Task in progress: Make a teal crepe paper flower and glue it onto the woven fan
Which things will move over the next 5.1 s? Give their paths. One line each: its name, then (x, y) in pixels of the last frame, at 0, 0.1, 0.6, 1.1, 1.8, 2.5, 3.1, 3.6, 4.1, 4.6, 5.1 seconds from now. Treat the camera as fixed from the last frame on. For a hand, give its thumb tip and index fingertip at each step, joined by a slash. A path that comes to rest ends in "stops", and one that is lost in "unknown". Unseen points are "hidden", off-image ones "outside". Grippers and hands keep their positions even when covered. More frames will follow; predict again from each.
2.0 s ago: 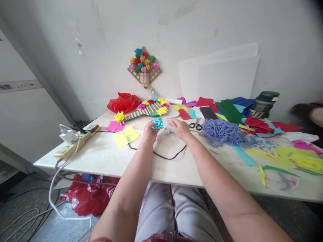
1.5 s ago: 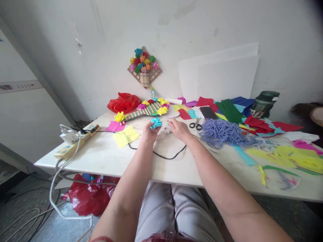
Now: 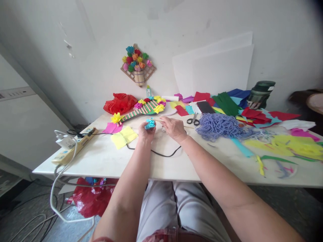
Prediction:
right hand: (161, 122)/(159, 119) (162, 122)/(161, 121) (163, 123)/(164, 125) (163, 124)/(165, 126) (163, 125)/(165, 126) stops

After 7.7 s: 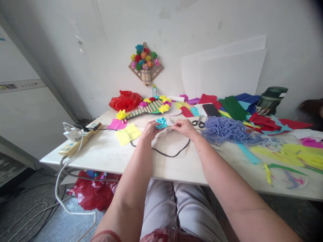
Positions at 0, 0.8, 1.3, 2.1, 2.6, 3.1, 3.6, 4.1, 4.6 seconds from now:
left hand: (161, 124)/(160, 122) (161, 124)/(160, 122) (160, 124)/(159, 122) (160, 126)/(158, 124) (160, 125)/(157, 123) (158, 122)/(154, 117) (160, 121)/(157, 118) stops
right hand: (170, 128)/(173, 129) (170, 128)/(173, 129) (170, 126)/(174, 131) (170, 128)/(173, 130) (170, 127)/(172, 128) (174, 126)/(177, 128) (173, 124)/(176, 128) stops

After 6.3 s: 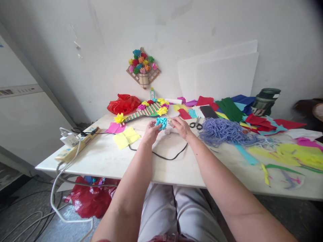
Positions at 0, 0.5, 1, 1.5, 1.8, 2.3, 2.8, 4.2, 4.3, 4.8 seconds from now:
teal crepe paper flower: (161, 123) (157, 121) (157, 121) (159, 122) (160, 122) (161, 126) (162, 127) (165, 129) (164, 129) (160, 126)
left hand: (162, 124)/(157, 122) (158, 123)/(154, 119) (159, 123)/(154, 119) (163, 123)/(157, 119) (166, 125)/(161, 122) (161, 122)/(161, 124) (163, 128)/(161, 125) (169, 130)/(165, 124) (168, 129)/(165, 124) (161, 125)/(157, 120)

